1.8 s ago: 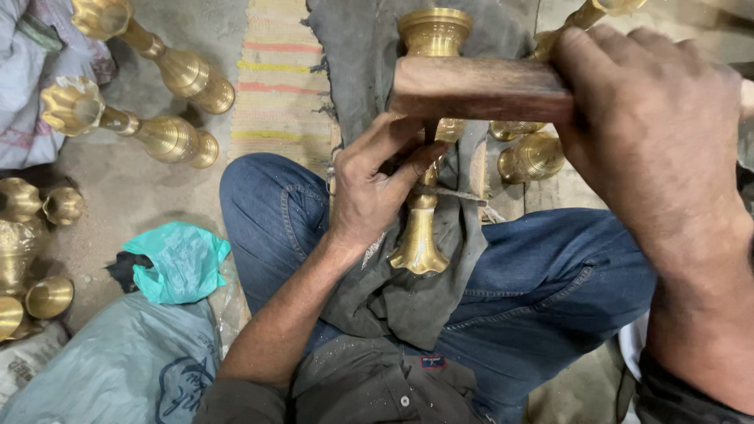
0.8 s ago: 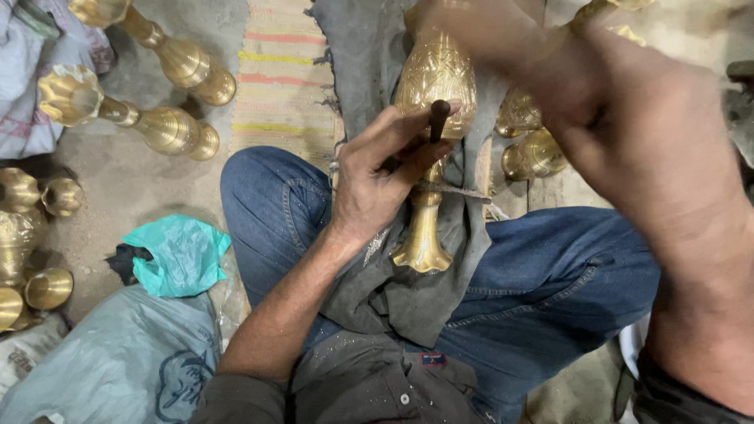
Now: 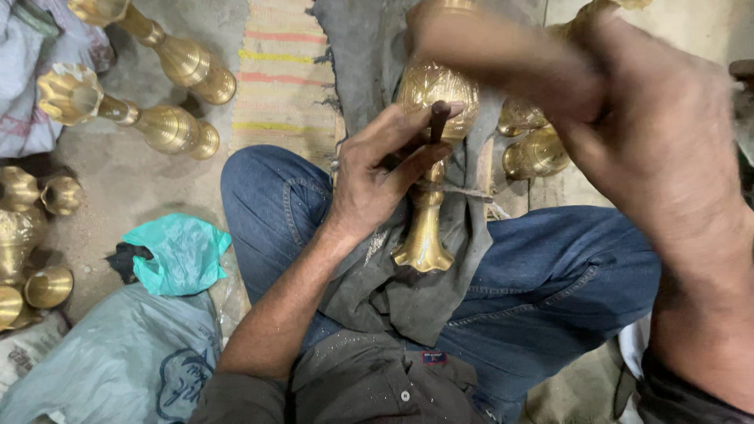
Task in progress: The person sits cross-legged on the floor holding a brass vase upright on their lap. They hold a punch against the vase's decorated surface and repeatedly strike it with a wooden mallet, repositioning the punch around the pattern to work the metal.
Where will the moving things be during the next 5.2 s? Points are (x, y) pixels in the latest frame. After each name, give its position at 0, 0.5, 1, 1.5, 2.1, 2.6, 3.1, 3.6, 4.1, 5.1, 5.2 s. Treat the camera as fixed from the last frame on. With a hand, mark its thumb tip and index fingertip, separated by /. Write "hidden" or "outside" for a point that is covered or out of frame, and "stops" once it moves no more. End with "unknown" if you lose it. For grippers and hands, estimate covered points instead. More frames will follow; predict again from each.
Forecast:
engraved brass vase: (435, 125) (435, 125) (435, 125) (435, 125) (431, 120) (430, 110) (430, 156) stops
metal punch: (437, 122) (436, 124) (433, 134) (430, 135) (337, 103) (407, 125) (384, 149) (376, 156) (371, 159) (380, 152) (377, 155)
wooden mallet: (544, 66) (551, 57) (529, 99) (521, 95) (482, 31) (502, 48) (533, 97) (531, 110) (532, 111) (542, 95) (531, 107)
left hand: (438, 155)/(437, 116) (437, 158)/(435, 118) (435, 159)/(435, 125) (432, 164)/(435, 129) (354, 111)/(341, 88) (431, 144)/(424, 104) (421, 143)/(410, 120) (416, 145)/(396, 110) (415, 145)/(398, 115) (419, 145)/(405, 129) (422, 148)/(408, 129)
right hand: (550, 99)/(580, 68) (551, 111)/(575, 43) (563, 109)/(581, 77) (544, 108)/(568, 76) (440, 104)/outside (455, 71)/(475, 22) (571, 94)/(565, 54) (601, 100)/(595, 71) (601, 107)/(600, 87) (594, 106)/(602, 90) (594, 105)/(602, 89)

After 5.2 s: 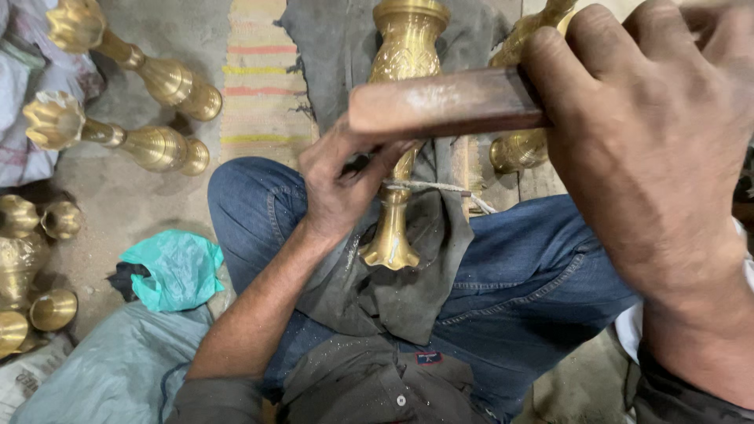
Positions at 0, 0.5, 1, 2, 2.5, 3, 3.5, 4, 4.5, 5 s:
metal punch: (359, 159) (365, 157) (371, 154) (404, 127) (410, 124) (417, 121) (417, 118) (416, 131) (419, 120) (418, 128)
wooden mallet: (501, 100) (497, 109) (500, 99) (512, 84) (512, 87) (527, 72) (519, 65) (511, 88) (518, 57) (503, 85)
left hand: (403, 149)/(387, 131) (397, 149)/(386, 130) (409, 147)/(396, 122) (418, 149)/(410, 127) (421, 146)/(412, 119) (425, 145)/(418, 108) (426, 147)/(417, 121) (426, 148)/(418, 115) (423, 150)/(420, 114) (425, 150)/(422, 120)
right hand: (562, 93)/(566, 76) (555, 93)/(559, 74) (578, 102)/(574, 88) (555, 114)/(567, 86) (546, 96)/(562, 56) (553, 100)/(571, 70) (544, 98)/(570, 72) (546, 98)/(556, 56) (527, 97)/(546, 50) (533, 86)/(548, 62)

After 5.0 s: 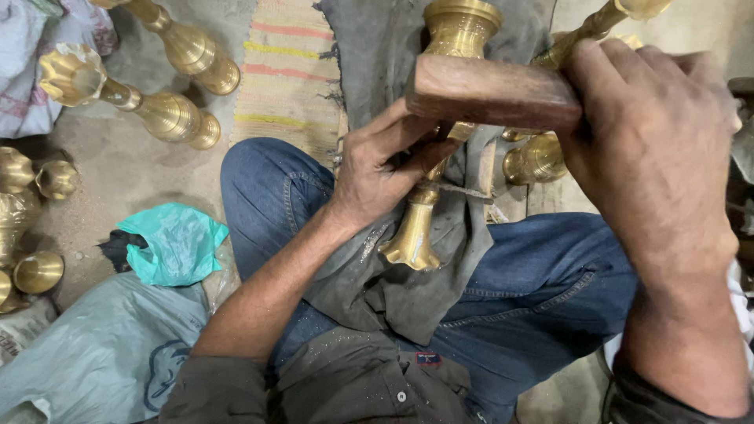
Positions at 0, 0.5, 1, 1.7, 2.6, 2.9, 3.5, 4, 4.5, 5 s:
engraved brass vase: (448, 132) (436, 121) (434, 104) (443, 99) stops
metal punch: (443, 130) (359, 115) (451, 120) (451, 130) (453, 130) (460, 125) (465, 122) (466, 121) (458, 131) (468, 123)
wooden mallet: (536, 98) (504, 52) (507, 60) (550, 113) (550, 117) (566, 109) (639, 91) (586, 81) (551, 118) (576, 112)
left hand: (447, 153)/(448, 122) (384, 138)/(374, 102) (446, 154)/(449, 109) (450, 154)/(460, 116) (449, 155)/(454, 120) (450, 158)/(461, 114) (452, 158)/(465, 111) (454, 155)/(462, 117) stops
right hand: (565, 103)/(586, 81) (457, 126)/(495, 0) (476, 115)/(527, 46) (572, 130)/(596, 115) (562, 131)/(591, 118) (581, 127)/(606, 109) (572, 126)/(615, 112) (581, 133)/(599, 113) (577, 132)/(601, 125) (587, 142)/(616, 113)

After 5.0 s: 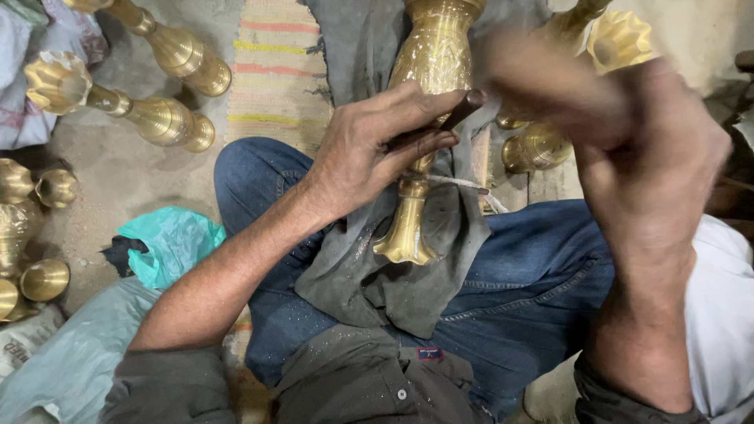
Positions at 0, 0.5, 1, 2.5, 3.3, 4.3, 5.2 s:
metal punch: (461, 112) (451, 108) (453, 112) (451, 102) (441, 118) (455, 108) (456, 109)
wooden mallet: (571, 94) (600, 76) (635, 73) (514, 50) (529, 100) (578, 77) (616, 78)
right hand: (584, 125)/(613, 93) (597, 114)/(629, 87) (583, 123)/(616, 108) (482, 101)/(528, 46) (557, 119)/(585, 97) (572, 99)/(600, 85) (548, 98)/(579, 91)

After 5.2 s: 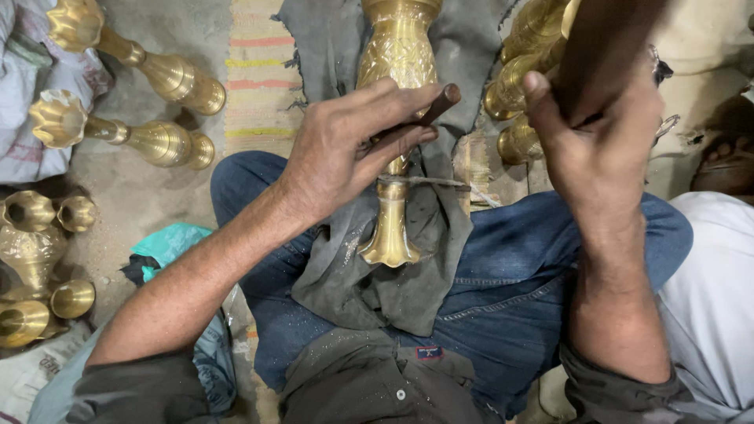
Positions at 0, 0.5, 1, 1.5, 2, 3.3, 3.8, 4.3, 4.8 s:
metal punch: (437, 107) (441, 109) (430, 122) (429, 121) (439, 106) (434, 114) (438, 110) (444, 107) (432, 121)
wooden mallet: (601, 59) (537, 62) (505, 91) (513, 90) (518, 68) (518, 85) (526, 79) (538, 73) (520, 90)
left hand: (427, 144)/(435, 92) (430, 141)/(439, 101) (430, 144)/(442, 100) (430, 139)/(438, 110) (422, 139)/(433, 98) (434, 135)/(445, 88) (430, 135)/(440, 91) (429, 137)/(438, 93) (431, 139)/(448, 95)
right hand: (533, 86)/(565, 76) (547, 102)/(570, 68) (541, 116)/(557, 88) (548, 104)/(568, 88) (550, 98)/(571, 70) (544, 99)/(567, 89) (559, 90)/(581, 77) (553, 91)/(581, 74) (557, 100)/(579, 82)

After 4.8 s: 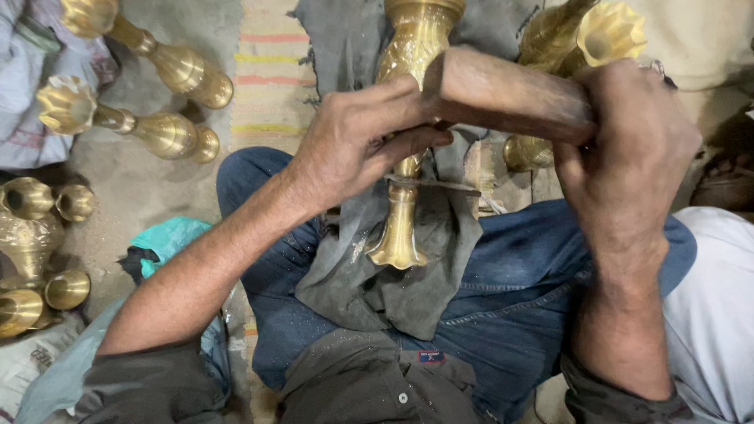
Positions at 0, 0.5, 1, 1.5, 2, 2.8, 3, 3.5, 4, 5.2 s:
wooden mallet: (530, 99) (506, 90) (606, 72) (579, 75) (557, 72) (537, 88) (519, 90) (602, 77) (549, 84) (554, 86)
left hand: (441, 143)/(460, 100) (432, 162)/(431, 129) (431, 163)/(437, 118) (434, 160)/(440, 113) (434, 159)/(443, 115) (436, 156)/(448, 112) (438, 157)/(448, 114) (435, 156)/(450, 110) (439, 156)/(452, 116) (430, 148)/(440, 108)
right hand: (566, 110)/(590, 93) (531, 114)/(553, 89) (547, 106)/(570, 92) (529, 105)/(560, 79) (516, 121)/(545, 96) (535, 113)/(586, 78) (527, 111)/(554, 99) (526, 108)/(560, 103) (534, 124)/(554, 96) (549, 110)/(579, 103)

